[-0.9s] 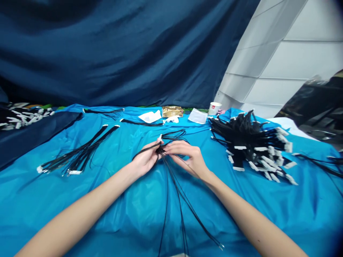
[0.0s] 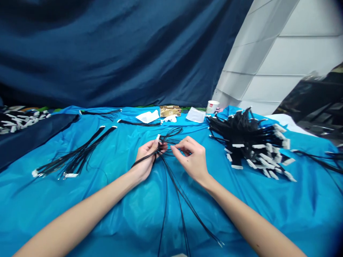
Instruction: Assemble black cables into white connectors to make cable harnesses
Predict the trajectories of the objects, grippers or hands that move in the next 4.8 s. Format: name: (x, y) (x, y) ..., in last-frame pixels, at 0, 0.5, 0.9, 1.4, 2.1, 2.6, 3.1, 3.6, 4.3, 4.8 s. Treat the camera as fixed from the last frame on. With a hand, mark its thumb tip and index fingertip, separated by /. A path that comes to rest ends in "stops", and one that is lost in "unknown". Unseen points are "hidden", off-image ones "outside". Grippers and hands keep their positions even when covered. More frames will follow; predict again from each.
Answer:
black cable harness with white connectors: (161, 148) (161, 147) (163, 149) (151, 141) (153, 142) (157, 145) (156, 145) (159, 147) (161, 148) (165, 149)
left hand: (160, 140)/(164, 143) (160, 141)/(164, 143) (163, 142)/(166, 145) (149, 133)/(151, 135) (151, 135)/(153, 135) (155, 139)/(158, 139) (155, 137)/(158, 140) (160, 140)/(163, 143) (163, 142)/(166, 145) (165, 144)/(169, 148)
right hand: (173, 147)/(173, 151) (172, 148)/(173, 154) (172, 149)/(173, 153) (173, 151)/(168, 149) (171, 154)/(163, 153) (170, 154)/(165, 155) (197, 132)/(196, 121) (175, 150)/(172, 147) (175, 151)/(171, 147) (174, 152)/(171, 148)

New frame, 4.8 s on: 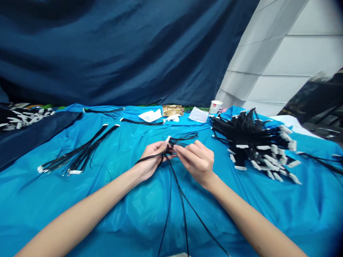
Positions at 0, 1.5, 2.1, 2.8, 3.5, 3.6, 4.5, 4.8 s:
black cable harness with white connectors: (169, 148) (162, 148) (163, 146) (166, 147) (168, 149) stops
left hand: (169, 143)/(172, 147) (162, 142)/(165, 143) (163, 139)/(168, 142) (166, 141)/(170, 144) (168, 143)/(172, 145) (169, 143)/(173, 144) (169, 144)/(172, 147) (169, 143)/(172, 147)
right hand: (177, 151)/(175, 147) (176, 148)/(172, 147) (177, 149)/(176, 153) (177, 148)/(177, 156) (176, 150)/(173, 153) (176, 149)/(173, 153) (175, 151)/(173, 155) (176, 149)/(173, 151)

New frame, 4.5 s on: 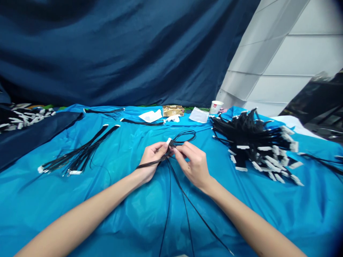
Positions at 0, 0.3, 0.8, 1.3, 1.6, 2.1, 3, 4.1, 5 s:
black cable harness with white connectors: (169, 150) (169, 149) (157, 141) (157, 142) (159, 143) (162, 145) (163, 146) (164, 146) (168, 148)
left hand: (169, 145)/(172, 148) (169, 143)/(172, 148) (154, 133)/(157, 135) (154, 134)/(157, 135) (156, 136)/(159, 136) (160, 139)/(163, 139) (162, 140)/(165, 140) (164, 139)/(169, 140) (169, 142)/(172, 145)
right hand: (175, 152)/(173, 156) (176, 150)/(173, 151) (185, 142)/(180, 131) (181, 147)/(173, 142) (171, 159)/(166, 160) (170, 159)/(167, 158) (177, 152)/(176, 152) (180, 150)/(178, 151) (177, 151)/(175, 151)

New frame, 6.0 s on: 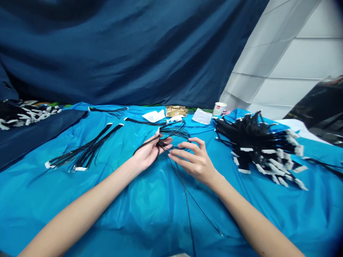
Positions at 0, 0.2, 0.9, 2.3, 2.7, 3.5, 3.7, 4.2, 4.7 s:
black cable harness with white connectors: (161, 143) (162, 142) (168, 145) (174, 151) (164, 143) (165, 145) (167, 146) stops
left hand: (160, 135)/(162, 136) (159, 135)/(162, 136) (167, 139)/(171, 142) (175, 146)/(178, 146) (163, 136)/(166, 137) (164, 137)/(168, 139) (168, 139)/(172, 141) stops
right hand: (175, 159)/(169, 159) (178, 156)/(171, 156) (186, 150)/(182, 147) (181, 153)/(180, 156) (181, 152)/(173, 149) (208, 133)/(207, 120) (187, 147)/(182, 142) (182, 151)/(180, 148) (182, 150)/(180, 149)

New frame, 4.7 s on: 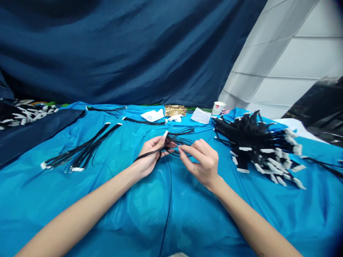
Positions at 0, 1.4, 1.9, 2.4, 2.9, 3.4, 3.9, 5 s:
black cable harness with white connectors: (167, 145) (171, 148) (161, 141) (164, 145) (168, 146) (169, 148) (170, 148) (172, 150)
left hand: (167, 138)/(172, 141) (171, 142)/(176, 145) (160, 137)/(162, 136) (161, 136)/(166, 140) (167, 139)/(172, 143) (169, 141)/(173, 144) (169, 142)/(173, 144) (171, 142)/(173, 144)
right hand: (181, 150)/(179, 149) (180, 151)/(178, 150) (171, 160)/(162, 159) (210, 127)/(203, 121) (180, 148)/(178, 150) (177, 151)/(176, 153) (178, 150)/(177, 155) (178, 148)/(179, 137)

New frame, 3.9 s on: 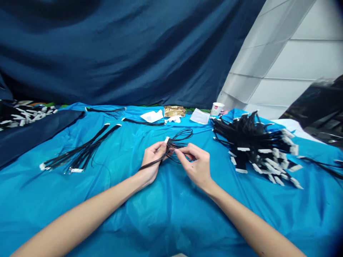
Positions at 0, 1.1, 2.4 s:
left hand: (168, 143)/(172, 145) (170, 143)/(173, 145) (175, 167)/(185, 159)
right hand: (177, 151)/(176, 156) (177, 149)/(178, 138) (279, 117)/(288, 105)

